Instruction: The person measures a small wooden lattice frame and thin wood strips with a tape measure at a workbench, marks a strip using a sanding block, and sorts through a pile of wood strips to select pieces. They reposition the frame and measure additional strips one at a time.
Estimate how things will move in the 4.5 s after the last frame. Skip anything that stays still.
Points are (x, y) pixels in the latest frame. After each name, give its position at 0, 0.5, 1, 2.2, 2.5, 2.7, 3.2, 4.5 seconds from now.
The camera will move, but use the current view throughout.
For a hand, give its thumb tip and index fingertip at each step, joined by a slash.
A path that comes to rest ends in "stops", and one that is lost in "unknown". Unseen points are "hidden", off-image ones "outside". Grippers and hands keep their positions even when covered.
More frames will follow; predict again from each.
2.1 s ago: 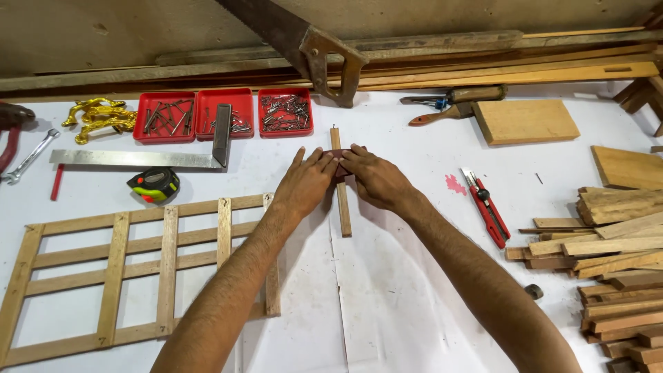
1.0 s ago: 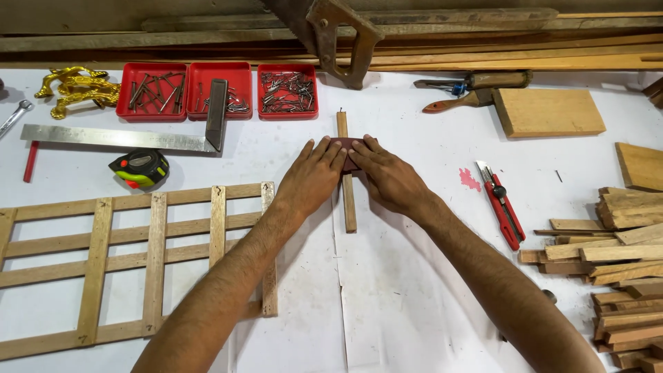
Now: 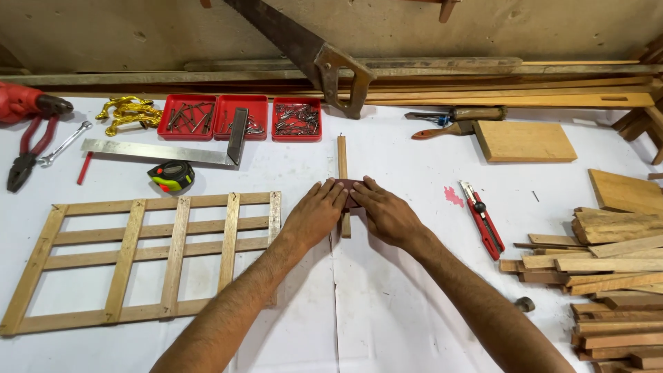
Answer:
folded sandpaper: (349, 193) (347, 165) (346, 222) (394, 189) (399, 222) stops
black and green tape measure: (172, 176) (172, 176) (172, 176) (172, 176) (172, 176) (172, 176) (172, 176) (144, 166)
left hand: (332, 207)/(343, 188) (332, 180)/(341, 162) (328, 238)/(339, 218) (349, 197)/(340, 167) (365, 227)/(356, 197) (375, 238)/(370, 208) (248, 259)/(240, 228) (171, 184)/(131, 147)
right hand: (365, 210)/(353, 191) (367, 178)/(353, 163) (372, 240)/(352, 221) (412, 193)/(409, 180) (428, 235)/(436, 218) (437, 243)/(442, 225) (277, 259)/(279, 233) (137, 189)/(137, 132)

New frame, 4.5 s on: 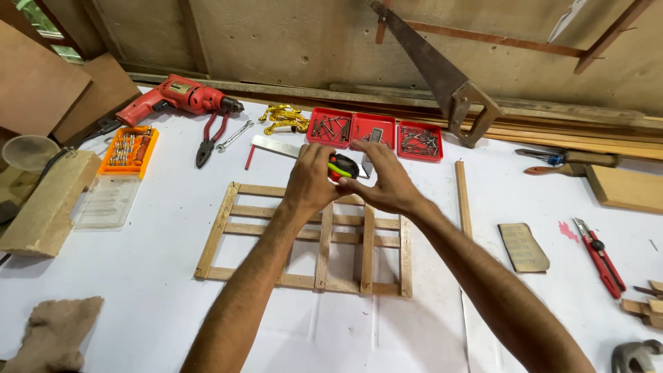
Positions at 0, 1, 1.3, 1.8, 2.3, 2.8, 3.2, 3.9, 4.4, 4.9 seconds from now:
black and green tape measure: (342, 168) (591, 255) (560, 250) (531, 243) (533, 243) (534, 244) (589, 259) (605, 336) stops
left hand: (355, 186)/(333, 151) (499, 229)/(494, 226) (492, 228)/(489, 226) (475, 230)/(469, 229) (473, 228)/(466, 230) (479, 227)/(470, 227) (563, 261)/(555, 253) (574, 287)/(568, 273) (468, 237)/(461, 229) (459, 231)/(453, 225)
right hand: (342, 186)/(353, 140) (575, 261)/(557, 240) (553, 250)/(542, 246) (521, 240)/(517, 242) (521, 237)/(517, 241) (525, 239)/(520, 242) (585, 268)/(585, 252) (581, 303)/(595, 289) (468, 240)/(480, 236) (471, 234)/(473, 238)

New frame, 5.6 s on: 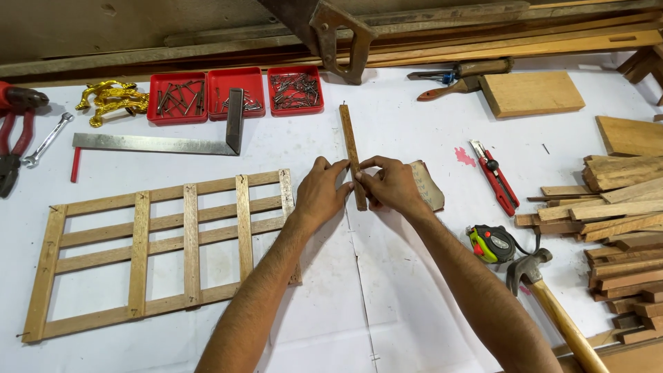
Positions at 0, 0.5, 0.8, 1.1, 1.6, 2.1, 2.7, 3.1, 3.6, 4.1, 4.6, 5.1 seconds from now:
short wood strip: (353, 157) (348, 153) (348, 153) (348, 153) (348, 153) (348, 153) (348, 153) (348, 153) (348, 153) (349, 157) (360, 161) (331, 206)
black and green tape measure: (491, 245) (491, 245) (492, 240) (495, 239) (407, 184) (413, 172) (412, 172) (412, 172) (412, 207) (457, 238) (457, 251) (457, 251)
left hand: (352, 186)/(347, 162) (400, 189)/(396, 174) (469, 232)/(472, 213) (479, 235)/(476, 222) (377, 191)/(369, 189) (346, 182)/(338, 185) (347, 182)/(338, 185) (347, 181)/(339, 184) (387, 201)/(381, 196) (382, 207)/(353, 184) (363, 203)/(349, 196) (296, 217)/(298, 230)
right hand: (359, 175)/(362, 170) (440, 190)/(440, 182) (488, 271)/(493, 225) (489, 268)/(494, 224) (396, 195)/(387, 182) (403, 179)/(395, 170) (399, 179)/(393, 168) (399, 179)/(395, 168) (390, 220)/(392, 173) (432, 243)/(446, 218) (415, 214)/(428, 186) (369, 224)/(365, 211)

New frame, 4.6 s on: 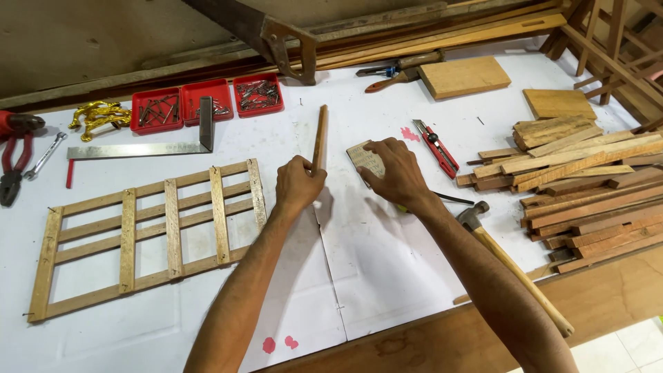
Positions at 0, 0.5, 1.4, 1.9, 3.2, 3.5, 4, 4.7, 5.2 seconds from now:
short wood strip: (320, 145) (294, 181) (321, 176) (341, 171) (325, 175) stops
black and green tape measure: (402, 205) (402, 205) (402, 205) (402, 205) (359, 160) (387, 155) (395, 152) (395, 152) (374, 182)
left hand: (320, 172)/(308, 170) (257, 182)/(261, 193) (293, 183)/(290, 178) (316, 182)/(311, 163) (304, 173)/(294, 175) (278, 176)/(270, 180) (281, 176)/(273, 178) (281, 175)/(273, 176) (355, 185)/(347, 179)
right hand: (360, 172)/(368, 147) (319, 181)/(315, 170) (347, 171)/(345, 163) (381, 163)/(377, 152) (344, 169)/(346, 155) (375, 163)/(374, 159) (382, 157)/(382, 156) (384, 155)/(383, 152) (359, 205)/(369, 170)

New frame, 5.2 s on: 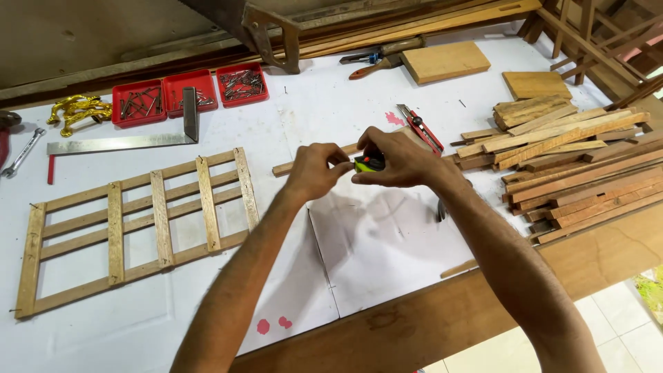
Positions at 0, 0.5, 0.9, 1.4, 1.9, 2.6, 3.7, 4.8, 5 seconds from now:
short wood strip: (321, 157) (321, 157) (312, 158) (297, 144) (161, 169) outside outside outside outside
black and green tape measure: (370, 163) (413, 199) stops
left hand: (351, 165)/(344, 159) (341, 188)/(336, 177) (291, 170)/(282, 163) (264, 157)/(263, 155) (118, 188)/(106, 182) outside outside (175, 162)/(152, 148) (280, 144)/(263, 130)
right hand: (357, 182)/(365, 149) (375, 202)/(385, 182) (337, 158)/(333, 144) (332, 139)/(328, 132) (210, 164)/(208, 154) outside outside (198, 185)/(206, 137) (323, 180)/(327, 143)

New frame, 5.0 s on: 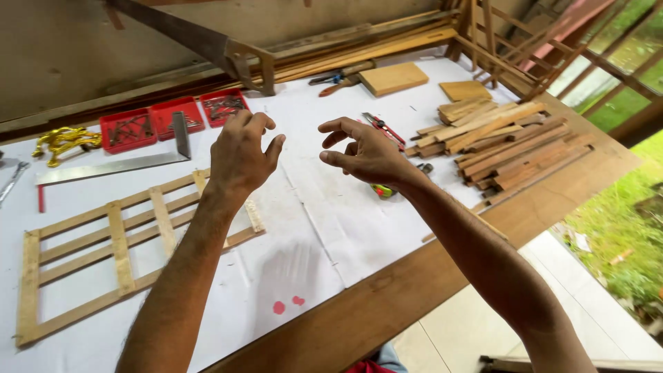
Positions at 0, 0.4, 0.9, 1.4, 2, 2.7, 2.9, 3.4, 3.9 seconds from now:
long thin wood strip: (482, 118) (482, 118) (482, 118) (490, 121) (498, 124) (487, 107) (465, 86) (340, 104) (298, 128)
left hand: (283, 139)/(269, 129) (400, 123)/(391, 113) (447, 127)/(440, 117) (457, 137)/(451, 126) (459, 137)/(456, 130) (465, 136)/(455, 132) (420, 146)/(413, 140) (325, 167)/(311, 159) (265, 202)/(261, 196)
right hand: (323, 157)/(320, 132) (445, 134)/(440, 127) (487, 129)/(487, 121) (481, 142)/(488, 130) (479, 153)/(485, 142) (494, 106)/(478, 109) (457, 99)/(454, 98) (338, 110)/(329, 105) (287, 143)/(281, 139)

